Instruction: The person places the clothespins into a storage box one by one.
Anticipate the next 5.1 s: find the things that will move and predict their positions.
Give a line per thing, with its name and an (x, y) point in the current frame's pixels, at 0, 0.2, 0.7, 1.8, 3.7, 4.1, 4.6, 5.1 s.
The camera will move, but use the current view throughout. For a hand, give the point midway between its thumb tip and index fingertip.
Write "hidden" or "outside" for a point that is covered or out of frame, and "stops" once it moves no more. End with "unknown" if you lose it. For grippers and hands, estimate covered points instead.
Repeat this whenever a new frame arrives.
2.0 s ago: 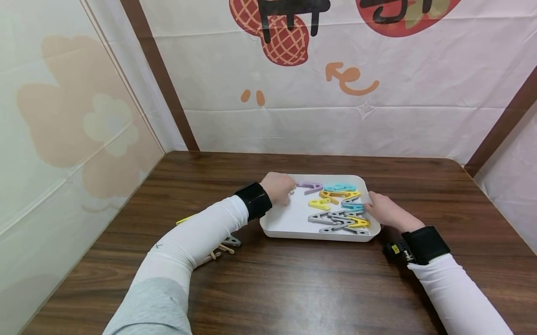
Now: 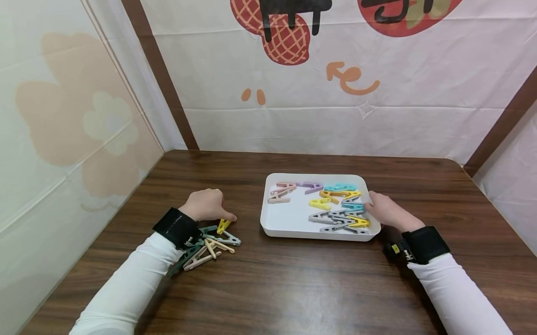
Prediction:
yellow clothespin: (222, 225) (223, 224) (223, 219) (307, 191) (293, 198) stops
left hand: (215, 216) (216, 216) (221, 211) (293, 196) (232, 192) (183, 198) (175, 223) (178, 218)

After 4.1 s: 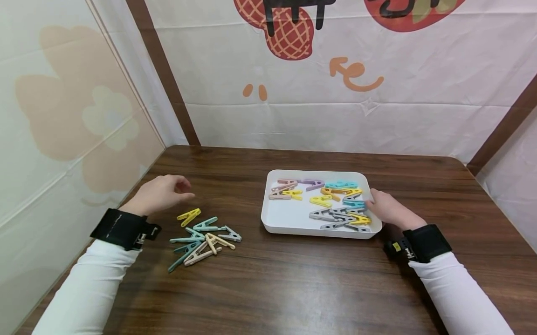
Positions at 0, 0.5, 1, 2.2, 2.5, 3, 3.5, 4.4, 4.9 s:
yellow clothespin: (189, 217) (190, 215) (193, 210) (298, 186) (311, 186) (315, 192) stops
left hand: (184, 193) (175, 219) (179, 214) (281, 188) (293, 188) (297, 191) (297, 191) (238, 185) (205, 215)

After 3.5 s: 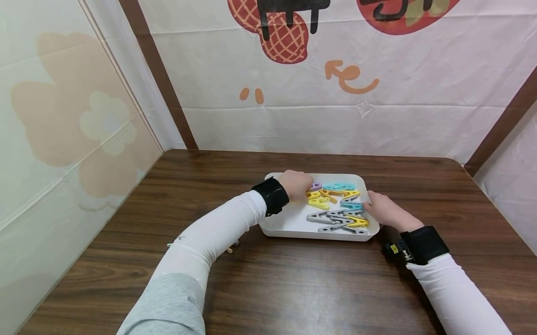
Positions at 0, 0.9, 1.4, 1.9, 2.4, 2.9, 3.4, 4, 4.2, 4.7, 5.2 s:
mint green clothespin: (204, 229) (204, 229) (204, 229) (209, 228) (214, 214) (253, 194) (285, 204) (284, 214) (284, 213) (283, 212) (280, 210)
left hand: (295, 193) (235, 189) (202, 219) (201, 228) (204, 214) (244, 193) (274, 203) (272, 210) (270, 209) stops

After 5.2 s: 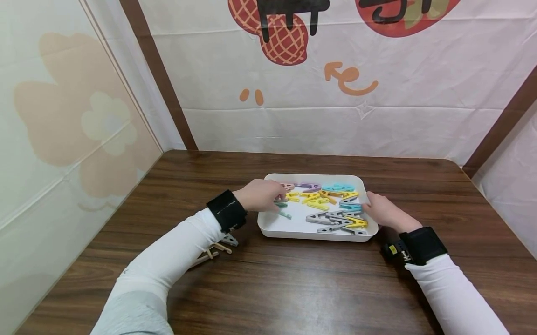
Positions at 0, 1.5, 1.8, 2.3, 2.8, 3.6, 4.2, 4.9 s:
light blue-grey clothespin: (230, 240) (228, 238) (229, 237) (232, 217) (251, 189) (304, 208) (319, 211) (316, 213)
left hand: (270, 206) (214, 234) (214, 235) (215, 218) (234, 193) (286, 206) (299, 211) (288, 204)

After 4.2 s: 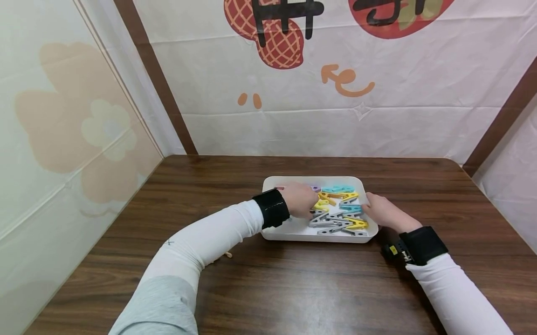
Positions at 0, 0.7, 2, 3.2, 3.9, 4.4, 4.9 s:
peach clothespin: (227, 254) (227, 254) (227, 254) (214, 247) (255, 200) (293, 201) (302, 203)
left hand: (298, 213) (287, 207) (204, 241) (208, 251) (246, 207) (284, 207) (290, 209)

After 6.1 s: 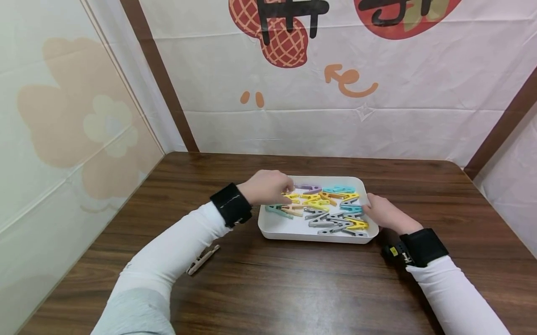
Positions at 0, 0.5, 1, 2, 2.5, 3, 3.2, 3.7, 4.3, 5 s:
beige clothespin: (202, 261) (202, 261) (202, 261) (201, 260) (204, 258) (223, 226) (237, 218) (274, 202) (299, 219) (309, 226)
left hand: (279, 199) (231, 199) (199, 237) (197, 256) (196, 255) (211, 227) (224, 218) (263, 208) (284, 219) (295, 225)

